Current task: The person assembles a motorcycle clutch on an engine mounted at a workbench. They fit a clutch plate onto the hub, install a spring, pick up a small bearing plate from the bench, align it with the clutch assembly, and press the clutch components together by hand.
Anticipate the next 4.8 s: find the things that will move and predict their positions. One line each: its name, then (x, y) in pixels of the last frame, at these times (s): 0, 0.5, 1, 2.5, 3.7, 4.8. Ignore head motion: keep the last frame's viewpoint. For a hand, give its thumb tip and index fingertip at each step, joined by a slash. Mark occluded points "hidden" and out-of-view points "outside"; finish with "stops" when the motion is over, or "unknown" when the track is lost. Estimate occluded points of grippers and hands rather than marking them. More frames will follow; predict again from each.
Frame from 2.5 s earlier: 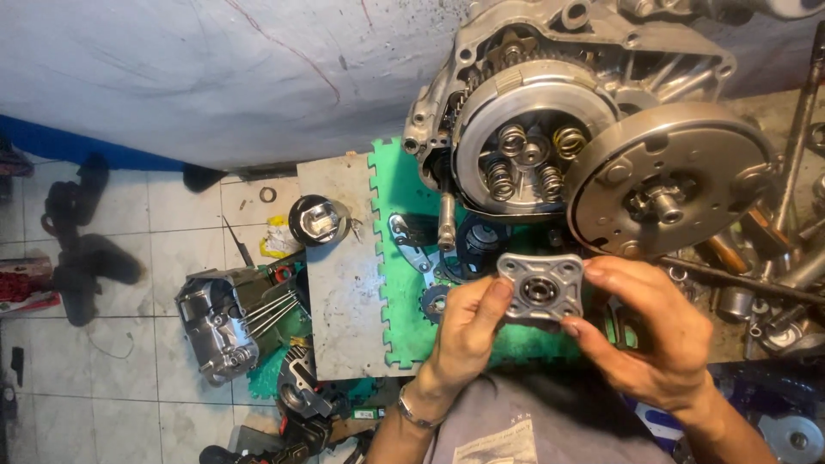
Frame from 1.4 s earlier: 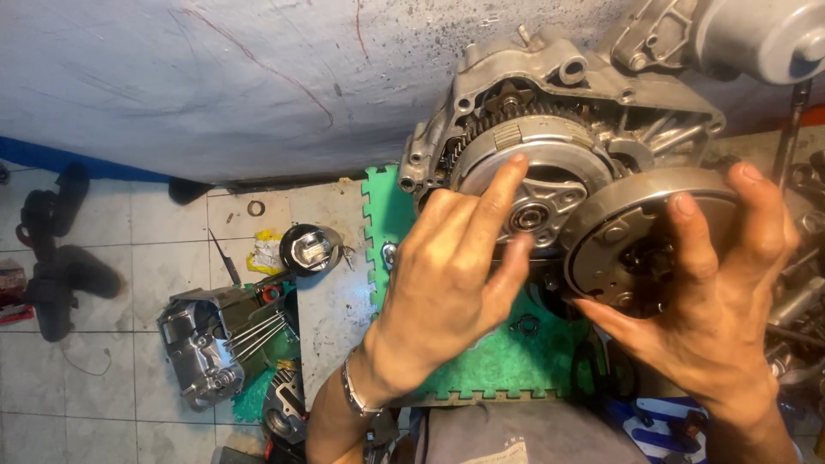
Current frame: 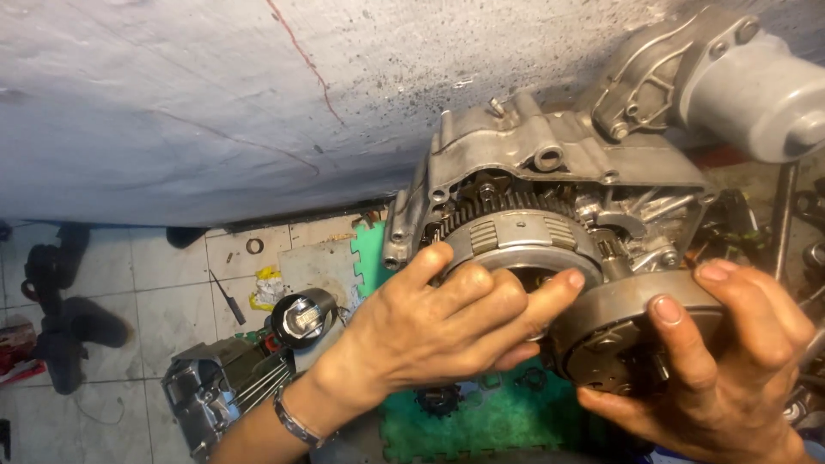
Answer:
square metal bearing plate: hidden (541, 326) (518, 330) hidden hidden hidden
left hand: (537, 339)/(558, 281) (535, 341)/(540, 292) (540, 368)/(507, 301) (532, 332)/(542, 303) (541, 358)/(575, 324) (503, 317)/(542, 285)
right hand: (579, 377)/(656, 302) (576, 377)/(653, 304) (639, 341)/(633, 279) (542, 371)/(658, 305) (562, 368)/(650, 308) (499, 389)/(528, 333)

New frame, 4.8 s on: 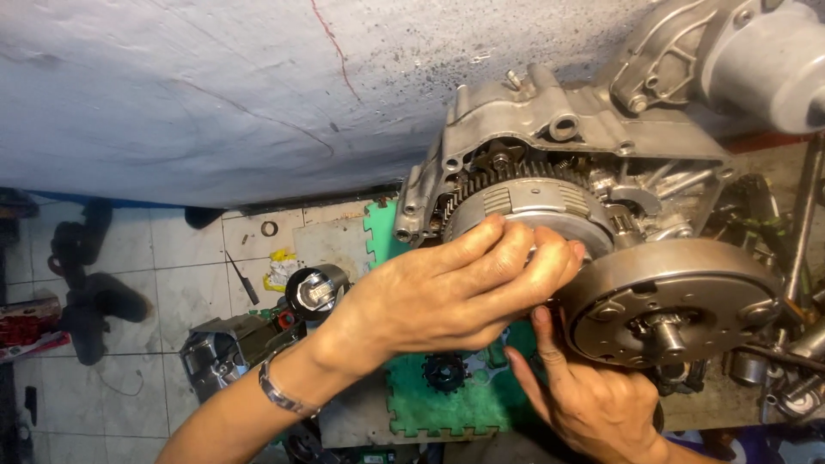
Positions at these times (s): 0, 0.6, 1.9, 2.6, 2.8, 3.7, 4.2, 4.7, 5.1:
square metal bearing plate: hidden hidden hidden (523, 300) (518, 269) (533, 288) (545, 284) (523, 288) (525, 281)
round centrifugal clutch drum: (668, 309) (670, 318) (683, 274) (679, 279) (676, 287) (660, 321) (661, 319) (644, 312) (641, 304)
left hand: (519, 273)/(560, 237) (543, 267)/(563, 237) (557, 246)/(537, 257) (511, 265)/(504, 255) (533, 295)/(495, 244) (536, 303)/(529, 235) (545, 306)/(534, 255) (541, 316)/(532, 263) (526, 299)/(500, 287)
right hand: (511, 357)/(542, 298) (568, 354)/(536, 300) (581, 323)/(634, 276) (571, 314)/(634, 267) (568, 320)/(635, 266) (566, 330)/(644, 283) (572, 336)/(647, 280) (601, 289)/(621, 204) (598, 239)/(578, 188)

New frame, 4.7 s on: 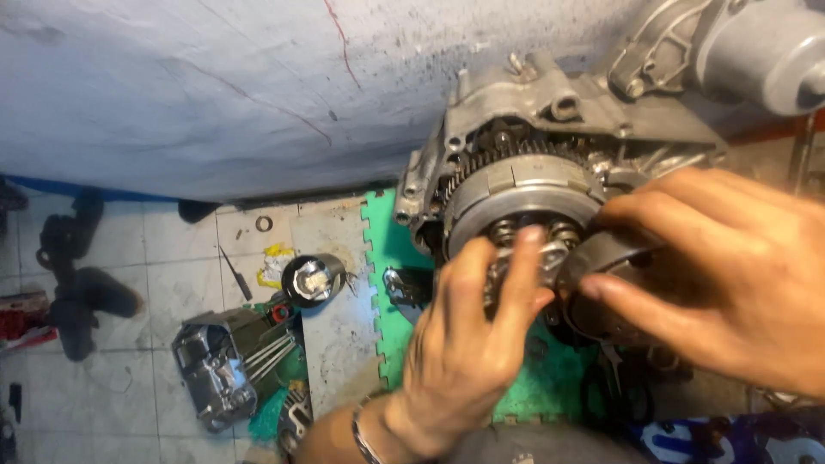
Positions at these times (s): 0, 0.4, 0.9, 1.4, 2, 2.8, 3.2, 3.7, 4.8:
square metal bearing plate: (528, 267) (532, 256) (538, 251) (539, 244) (519, 266) (516, 342) (530, 263) (532, 256) (549, 246)
round centrifugal clutch drum: (651, 284) (649, 276) (662, 279) (658, 274) (649, 282) (658, 313) (655, 308) (650, 293) (638, 279)
left hand: (544, 296)/(539, 239) (531, 275)/(508, 260) (550, 268)/(516, 201) (557, 262)/(529, 198) (529, 289)/(560, 226) (531, 371)/(545, 377) (523, 281)/(504, 256) (535, 287)/(530, 201) (499, 265)/(541, 200)
right hand: (604, 272)/(627, 187) (601, 223)/(582, 173) (638, 278)/(664, 203) (653, 257)/(676, 212) (630, 276)/(652, 218) (636, 269)/(654, 214) (640, 270)/(658, 214) (635, 261)/(660, 209) (631, 267)/(662, 221)

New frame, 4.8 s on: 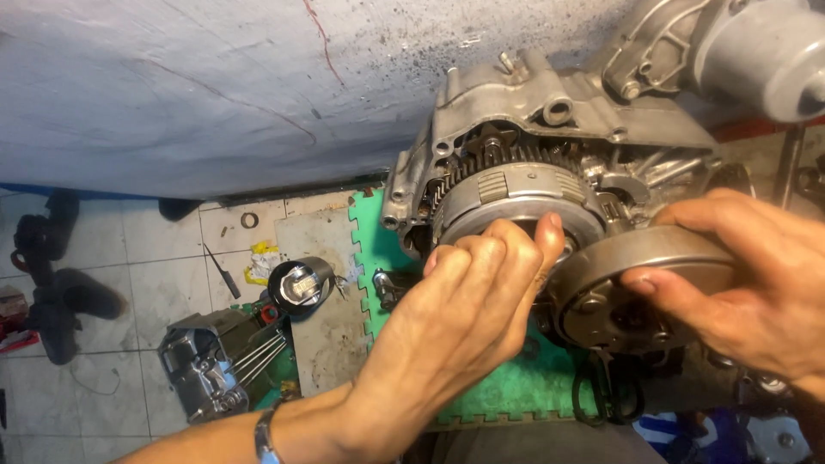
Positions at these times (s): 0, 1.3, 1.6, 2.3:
square metal bearing plate: (552, 258) (505, 330) (516, 328) (506, 299)
round centrifugal clutch drum: (644, 291) (672, 293) (669, 299) (660, 320)
left hand: (500, 277)/(544, 210) (505, 340)/(483, 315) (494, 342)/(498, 324) (508, 331)/(514, 302)
right hand: (631, 274)/(662, 227) (672, 264)/(694, 226) unknown

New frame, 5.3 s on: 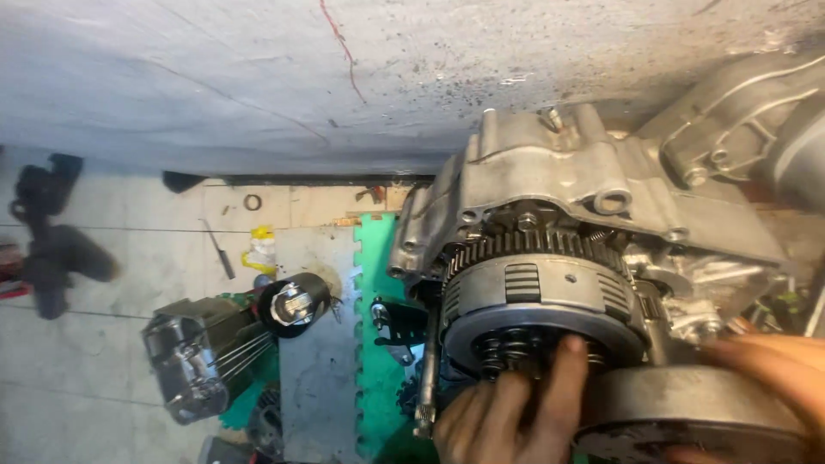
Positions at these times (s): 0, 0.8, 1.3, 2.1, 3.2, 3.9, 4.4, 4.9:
square metal bearing plate: hidden hidden hidden (511, 440) (525, 358) (529, 371) (527, 380) (527, 370)
round centrifugal clutch drum: (690, 419) (696, 419) (664, 424) (652, 449) (662, 451) (662, 451) (662, 451) (661, 427)
left hand: (558, 366)/(577, 346) (586, 450)/(564, 347) (572, 461)/(534, 366) (506, 452)/(500, 432) (528, 413)/(488, 344) (547, 407)/(489, 328) (538, 397)/(499, 329) (539, 392)/(485, 330)
right hand: (675, 429)/(714, 339) (654, 340)/(696, 356) (642, 415)/(626, 333) (601, 420)/(625, 358) (630, 355)/(637, 305) (594, 361)/(556, 210) (578, 345)/(548, 217) (631, 436)/(612, 375)

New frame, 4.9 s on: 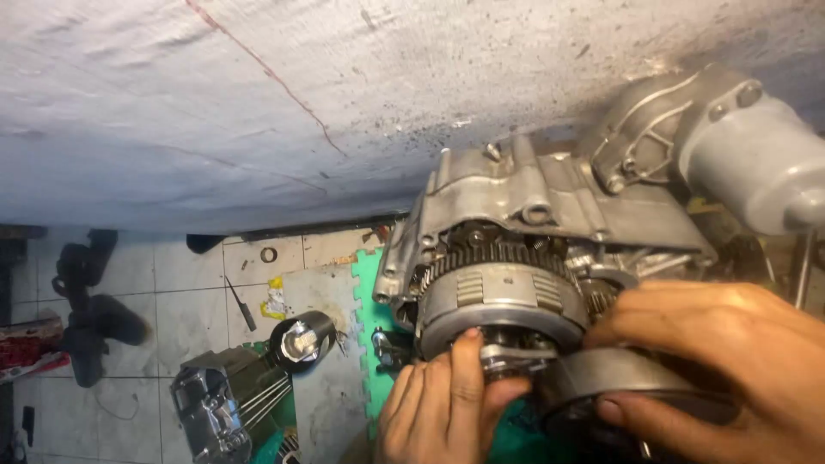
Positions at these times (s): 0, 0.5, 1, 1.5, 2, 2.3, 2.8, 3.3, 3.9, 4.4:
square metal bearing plate: (508, 358) (518, 353) (496, 377) (509, 374) (502, 365) (497, 364) (491, 377) (494, 375) (488, 367) (508, 381)
round centrifugal clutch drum: (638, 397) (639, 397) (622, 413) (640, 413) (641, 405) (629, 409) (626, 436) (614, 415) (593, 419) (617, 419)
left hand: (521, 378)/(466, 328) (532, 369)/(482, 314) (509, 388)/(456, 337) (524, 388)/(466, 328) (470, 372)/(519, 313) (471, 380)/(527, 328) (465, 379)/(509, 330) (476, 390)/(518, 336) (460, 384)/(521, 341) (484, 421)/(487, 363)
right hand: (619, 413)/(595, 359) (604, 403)/(593, 327) (551, 429)/(569, 348) (627, 394)/(649, 337) (638, 397)/(666, 324) (635, 404)/(651, 326) (572, 448)/(580, 343) (544, 417)/(580, 344) (534, 412)/(570, 353) (545, 410)/(576, 343)

